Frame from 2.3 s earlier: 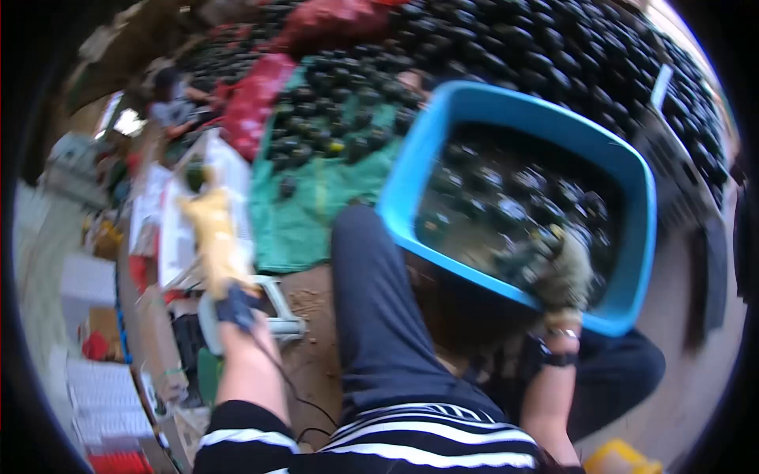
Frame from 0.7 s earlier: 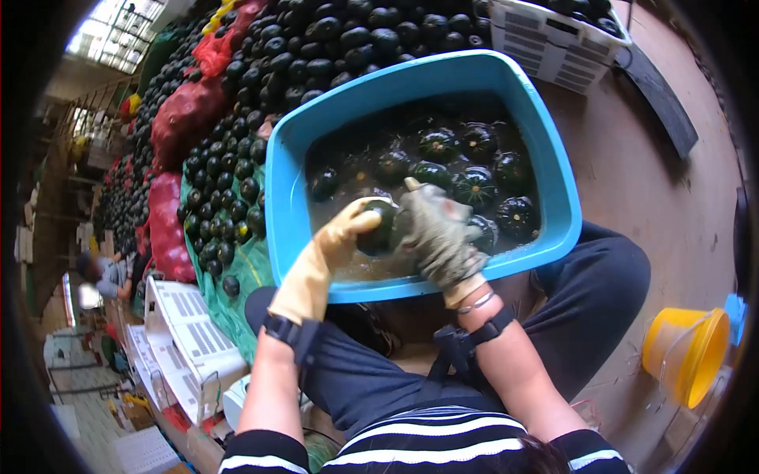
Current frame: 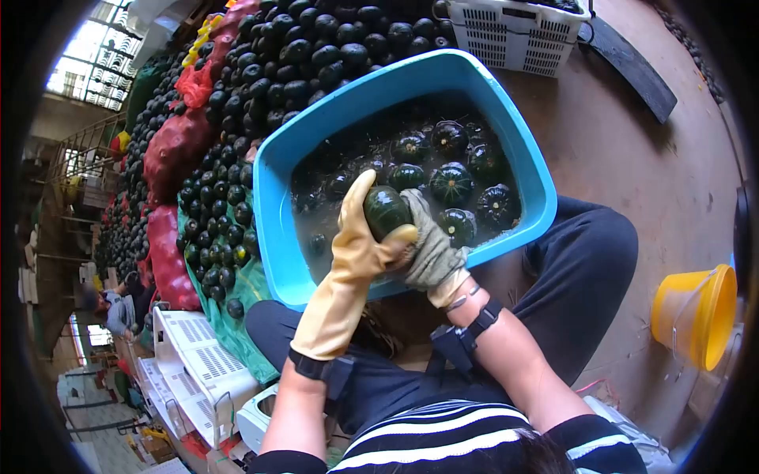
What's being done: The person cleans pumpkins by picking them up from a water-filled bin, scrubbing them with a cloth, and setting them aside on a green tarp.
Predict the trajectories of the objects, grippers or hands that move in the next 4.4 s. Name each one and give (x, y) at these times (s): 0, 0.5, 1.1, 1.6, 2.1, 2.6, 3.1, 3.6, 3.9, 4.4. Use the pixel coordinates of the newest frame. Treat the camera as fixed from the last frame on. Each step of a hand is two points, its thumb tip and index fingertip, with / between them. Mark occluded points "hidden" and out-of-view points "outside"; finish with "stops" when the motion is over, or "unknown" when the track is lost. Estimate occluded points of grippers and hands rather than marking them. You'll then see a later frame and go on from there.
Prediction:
grey-green cloth: (429, 246) (420, 237) (433, 238) (424, 235) (412, 235) (404, 233) (418, 223) (428, 248) (425, 236) (440, 242)
small dark green pumpkin: (387, 213) (381, 246) (397, 226) (388, 228) (152, 381) hidden hidden hidden hidden hidden
small dark green pumpkin: hidden hidden hidden hidden hidden hidden (381, 210) (383, 210) (369, 235) (402, 229)
left hand: (410, 233)/(358, 173) (395, 250)/(373, 223) (369, 196)/(373, 184) (389, 256)/(374, 215) (147, 377)/(148, 359) (368, 226)/(348, 208) (396, 219)/(385, 183) (410, 233)/(358, 175) (362, 221)/(362, 208) (371, 179)/(395, 183)
right hand: (383, 236)/(397, 198) (381, 250)/(386, 228) (390, 249)/(402, 193) (390, 244)/(381, 204) (390, 226)/(388, 221) (397, 209)/(391, 203) (381, 229)/(385, 187) (385, 242)/(393, 198) (394, 223)/(401, 209) (383, 263)/(392, 195)

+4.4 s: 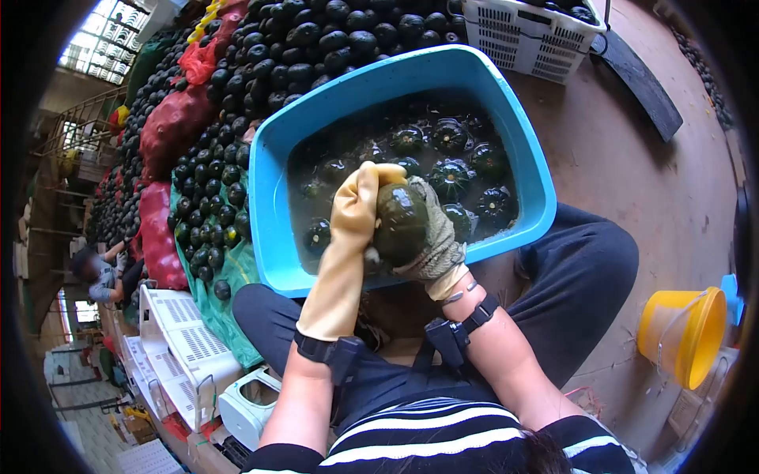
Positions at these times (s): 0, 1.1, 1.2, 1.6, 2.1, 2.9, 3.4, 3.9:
grey-green cloth: (436, 237) (412, 233) (420, 230) (412, 228) (431, 218) (402, 224) (418, 245) (415, 237)
small dark green pumpkin: (400, 222) (371, 238) (375, 240) (313, 234) (156, 190) hidden hidden hidden
small dark green pumpkin: hidden hidden hidden hidden hidden (373, 208) (387, 203) (363, 228)
left hand: (372, 167)/(396, 174) (367, 228)/(364, 210) (360, 230)/(366, 211) (296, 231)/(327, 214) (209, 173)/(223, 163) (377, 204)/(380, 184) (401, 221)/(367, 156) (365, 214)/(357, 199)
right hand: (377, 254)/(392, 186) (378, 229)/(379, 211) (383, 227)/(384, 203) (400, 214)/(400, 189) (428, 191)/(433, 169) (379, 225)/(385, 188) (380, 234)/(397, 189) (381, 227)/(381, 211)

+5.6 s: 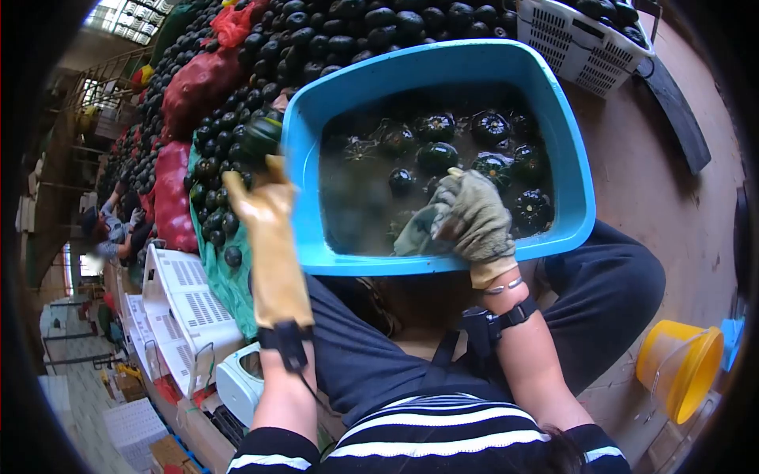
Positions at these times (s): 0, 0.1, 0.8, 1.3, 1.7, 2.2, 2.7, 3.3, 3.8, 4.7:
grey-green cloth: (465, 220) (464, 218) (443, 212) (474, 228) (474, 226) (456, 219) (472, 229) (467, 225) (458, 221) (450, 212)
small dark green pumpkin: (261, 140) (215, 134) hidden hidden hidden hidden hidden hidden hidden hidden
small dark green pumpkin: hidden hidden (410, 206) (440, 219) (418, 201) (406, 214) (433, 212) (416, 228) (399, 220) hidden
left hand: (229, 170)/(261, 150) (238, 149)/(262, 140) (422, 197)/(416, 177) (457, 243)/(438, 145) (445, 221)/(398, 171) (397, 183)/(404, 173) (416, 149)/(423, 142) (424, 246)/(423, 183) (368, 203)/(398, 189) (388, 199)/(403, 206)
right hand: (464, 176)/(461, 175) (467, 171)/(462, 182) (412, 204)/(417, 182) (415, 235)/(440, 182) (432, 206)/(445, 191) (416, 217)/(421, 196) (419, 239)/(449, 178) (424, 218)/(429, 195) (420, 208)/(426, 189) (427, 196)/(425, 186)

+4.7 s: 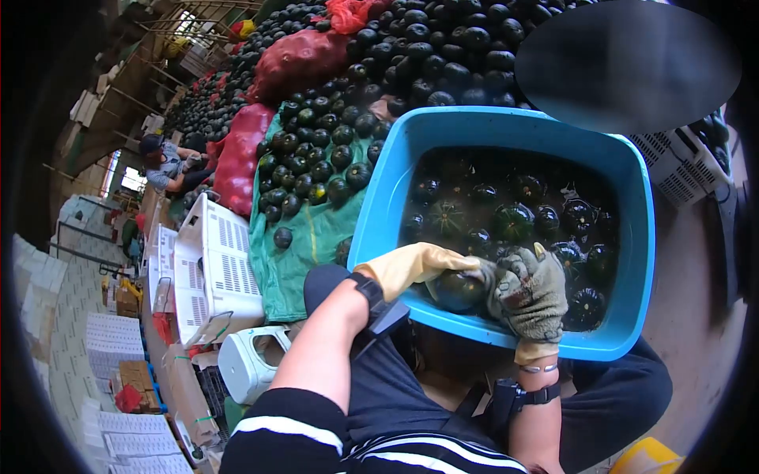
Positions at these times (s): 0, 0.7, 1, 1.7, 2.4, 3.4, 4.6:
grey-green cloth: (527, 294) (532, 298) (522, 307) (557, 307) (548, 318) (517, 310) (522, 259)
small dark green pumpkin: (458, 288) (499, 285) (508, 267) (537, 264) (519, 288) (491, 277) hidden
left hand: (472, 258)/(480, 265) (507, 266)/(529, 258) (527, 298)/(524, 229) (531, 307)/(521, 233) (524, 228)/(530, 226) (486, 266)/(500, 255) (451, 258)/(455, 220)
right hand: (513, 272)/(514, 262) (514, 277)/(527, 260) (504, 277)/(521, 249) (529, 283)/(555, 253) (518, 294)/(546, 266) (487, 302)/(500, 272) (501, 278)/(511, 251)

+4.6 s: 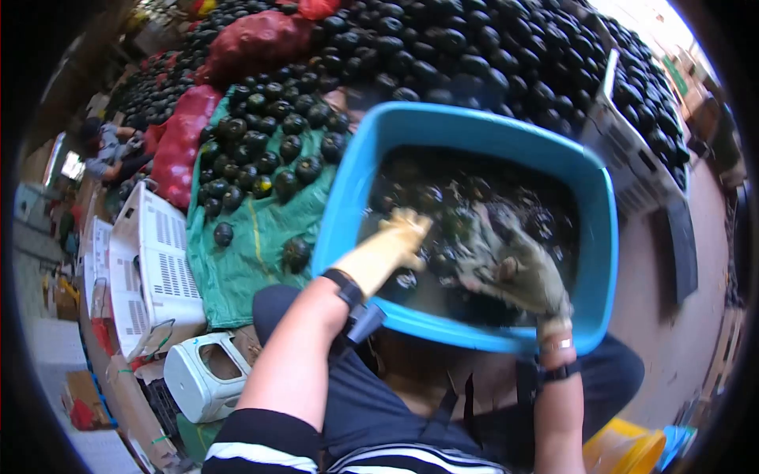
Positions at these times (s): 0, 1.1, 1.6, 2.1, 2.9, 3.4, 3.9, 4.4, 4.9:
grey-green cloth: (510, 265) (522, 324) (502, 307) (513, 320) (519, 311) (513, 319) (498, 297) (494, 293) (516, 330)
small dark green pumpkin: hidden (484, 306) (466, 289) (474, 303) (483, 302) (487, 306) (251, 124) hidden hidden
small dark green pumpkin: hidden hidden hidden hidden hidden hidden (460, 242) (456, 232) (479, 310)
left hand: (418, 261)/(422, 222) (482, 329)/(497, 248) (493, 306)/(475, 261) (481, 252)/(494, 268) (496, 325)/(495, 272) (514, 322)/(509, 276) (325, 151)/(330, 146) (430, 235)/(441, 220) (500, 314)/(514, 242)
right hand: (488, 284)/(500, 258) (462, 322)/(489, 268) (487, 299)/(491, 284) (485, 298)/(487, 273) (485, 301)/(502, 276) (473, 305)/(506, 271) (491, 280)/(507, 257) (481, 281)/(498, 250) (466, 327)/(483, 285)

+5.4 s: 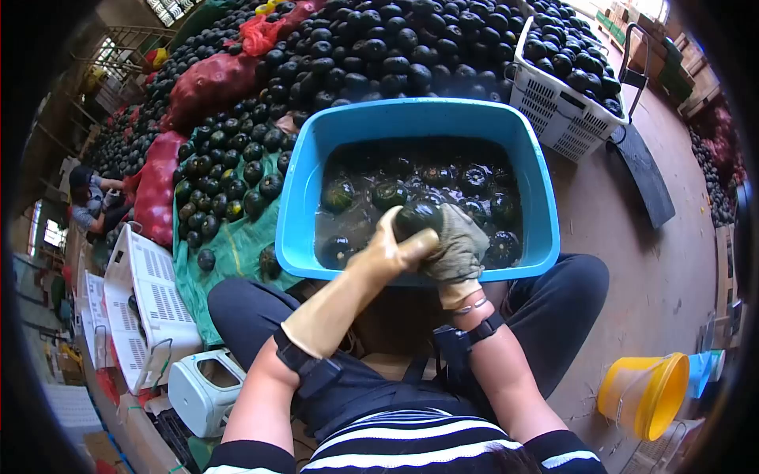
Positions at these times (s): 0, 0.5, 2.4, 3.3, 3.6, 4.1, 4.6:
grey-green cloth: (455, 244) (444, 245) (420, 244) (427, 231) (444, 245) (450, 243) (431, 248)
small dark green pumpkin: (419, 225) (396, 220) (97, 310) hidden hidden hidden hidden
small dark green pumpkin: hidden hidden hidden (378, 201) (419, 216) (420, 226) (399, 254)
left hand: (438, 243)/(413, 210) (396, 202)/(404, 199) (104, 268)/(122, 246) (381, 187)/(392, 190) (432, 235)/(426, 192) (434, 240)/(405, 202) (390, 215)/(402, 221)
right hand: (415, 240)/(428, 219) (412, 246)/(423, 228) (405, 235)/(399, 228) (403, 223)/(409, 204) (402, 245)/(418, 218) (410, 238)/(420, 221) (398, 238)/(396, 228)

